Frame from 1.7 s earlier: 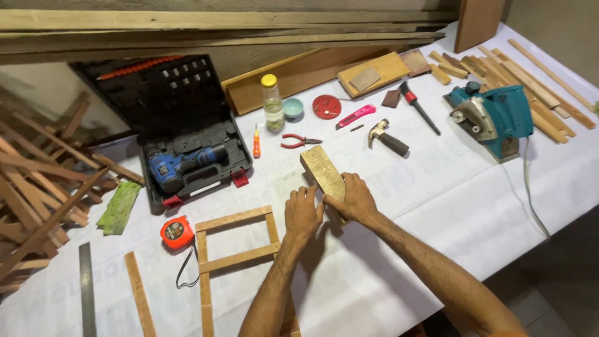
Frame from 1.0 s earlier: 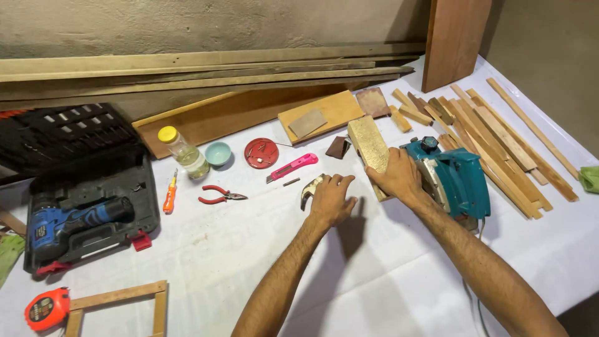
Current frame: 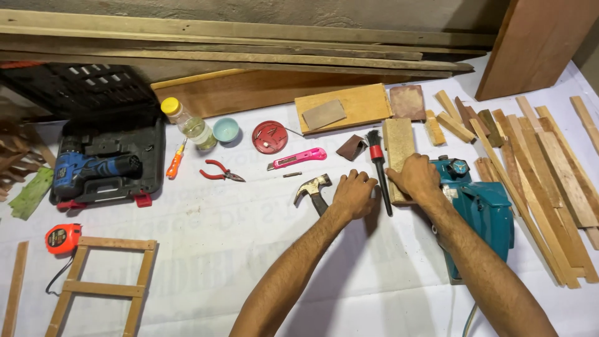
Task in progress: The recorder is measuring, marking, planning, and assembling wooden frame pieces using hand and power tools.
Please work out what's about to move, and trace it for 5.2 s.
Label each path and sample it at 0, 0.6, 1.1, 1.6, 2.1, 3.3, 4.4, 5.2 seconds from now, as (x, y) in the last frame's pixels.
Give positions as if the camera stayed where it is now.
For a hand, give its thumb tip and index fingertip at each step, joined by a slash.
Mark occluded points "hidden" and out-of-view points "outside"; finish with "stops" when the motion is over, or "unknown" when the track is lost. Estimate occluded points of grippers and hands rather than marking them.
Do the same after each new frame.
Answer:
ladder-like wooden frame: (101, 295) (101, 295) (101, 295) (101, 295) (87, 329) outside outside outside
left hand: (369, 204)/(372, 183) (349, 200)/(351, 183) (298, 217)/(289, 203) (109, 290)/(88, 290) (58, 320)/(48, 321) outside outside outside
right hand: (385, 173)/(415, 164) (387, 173)/(414, 170) (334, 201)/(348, 181) (158, 264)/(161, 237) (131, 280)/(141, 272) outside outside outside

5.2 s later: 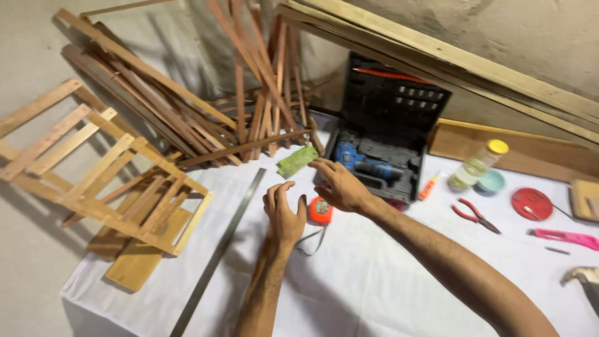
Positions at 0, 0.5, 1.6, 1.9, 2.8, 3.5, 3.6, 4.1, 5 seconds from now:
wide dark brown wooden board: hidden outside outside outside outside outside outside outside (525, 256)
left hand: (303, 197)/(292, 183) (466, 249)/(462, 231) outside outside outside outside outside outside outside/(553, 316)
right hand: (317, 189)/(310, 163) (476, 241)/(475, 214) outside outside outside outside outside outside outside

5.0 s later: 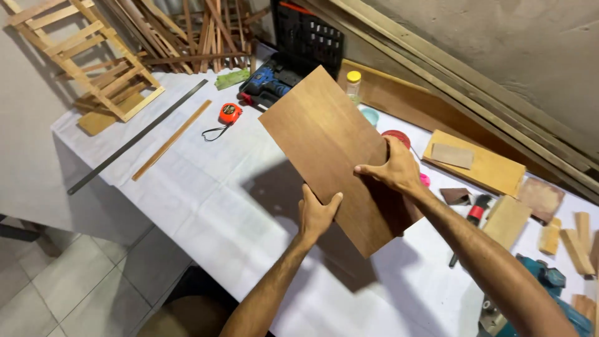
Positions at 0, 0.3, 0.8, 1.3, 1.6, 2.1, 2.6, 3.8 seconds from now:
wide dark brown wooden board: (339, 159) (292, 193) (280, 202) (281, 199) (285, 201) (299, 195) (304, 198) (310, 198)
left hand: (340, 196)/(316, 186) (288, 215)/(272, 217) (269, 219)/(260, 213) (276, 221)/(268, 223) (284, 223)/(262, 233) (303, 176)/(300, 157) (311, 174)/(308, 156) (347, 203)/(352, 181)
right hand: (357, 171)/(381, 140) (304, 192)/(323, 164) (292, 198)/(311, 175) (291, 196)/(311, 179) (295, 196)/(318, 176) (306, 188)/(327, 167) (315, 192)/(336, 178) (357, 217)/(394, 220)

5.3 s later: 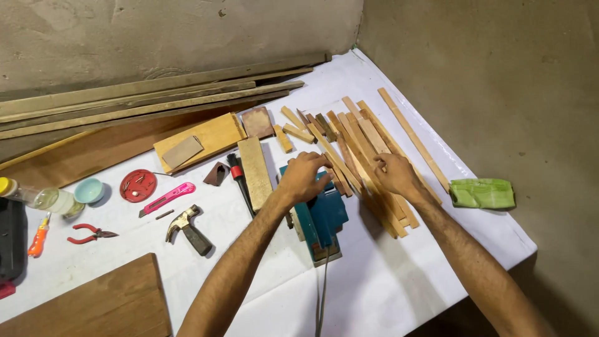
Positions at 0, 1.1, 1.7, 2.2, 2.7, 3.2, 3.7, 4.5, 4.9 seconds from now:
short thin wooden strip: hidden (359, 144) (359, 144) (363, 144) (326, 149) (224, 206) (118, 284) (84, 313) (71, 321)
left hand: (331, 175)/(329, 167) (344, 172)/(338, 165) (340, 176)/(352, 160) (346, 150)/(357, 133) (322, 155)/(321, 142) (219, 217)/(213, 205) (120, 290)/(114, 279) (87, 319)/(82, 309) (89, 311)/(81, 296)
right hand: (376, 168)/(376, 157) (369, 162)/(374, 160) (372, 163)/(374, 151) (372, 148)/(370, 144) (335, 159)/(333, 147) (244, 210)/(239, 195) (146, 279)/(140, 268) (112, 305)/(107, 294) (117, 298)/(114, 284)

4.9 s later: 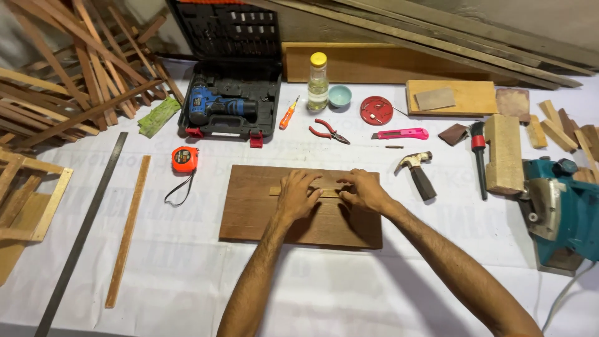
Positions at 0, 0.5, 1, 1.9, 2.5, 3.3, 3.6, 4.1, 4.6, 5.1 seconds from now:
short thin wooden strip: (309, 193) (310, 190) (310, 190) (310, 190) (310, 190) (308, 192) (306, 191) (291, 190) stops
teal electric planer: (562, 213) (562, 213) (562, 213) (567, 220) (539, 218) (394, 198) (386, 192) (352, 192) (321, 193) (309, 192)
left hand: (322, 193)/(320, 178) (458, 191)/(461, 174) (584, 206)/(578, 187) (579, 193)/(577, 181) (523, 196)/(521, 181) (301, 190)/(288, 182) (300, 189)/(289, 186) (274, 182)/(270, 172) (255, 175)/(256, 168) (249, 177)/(253, 174)
right hand: (342, 194)/(339, 182) (490, 186)/(490, 171) (587, 194)/outside (585, 190)/(570, 200) (551, 197)/(547, 220) (397, 184)/(407, 196) (392, 179)/(396, 189) (353, 183)/(362, 192) (317, 186)/(326, 194) (300, 184)/(310, 194)

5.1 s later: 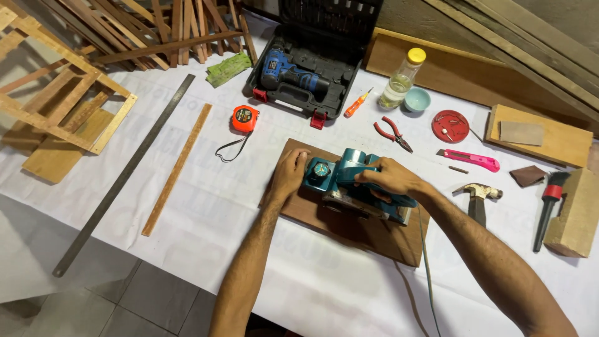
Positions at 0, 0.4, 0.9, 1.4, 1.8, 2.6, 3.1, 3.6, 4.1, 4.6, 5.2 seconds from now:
short thin wooden strip: (338, 179) (336, 178) (360, 187) (355, 182) (342, 174) hidden hidden (336, 173) (362, 190) stops
teal electric planer: (360, 187) (409, 196) (462, 226) (438, 215) (414, 201) (368, 183) (348, 176) (393, 199) (475, 233) (470, 234) (445, 222)
left hand: (304, 154)/(308, 153) (325, 171)/(330, 162) (340, 181)/(347, 176) (338, 168)/(344, 165) (326, 157)/(332, 151) (297, 150)/(303, 147) (291, 154)/(296, 147) (326, 174)/(331, 166) (350, 188)/(353, 178) (349, 188)/(350, 181) (354, 192)/(354, 183)
right hand: (358, 177)/(363, 190) (412, 185)/(412, 198) (476, 219)/(484, 238) (445, 204)/(448, 218) (420, 190)/(419, 204) (373, 171)/(375, 185) (347, 163)/(349, 176) (394, 185)/(399, 201) (484, 219)/(495, 242) (482, 226)/(494, 247) (460, 211)/(470, 232)

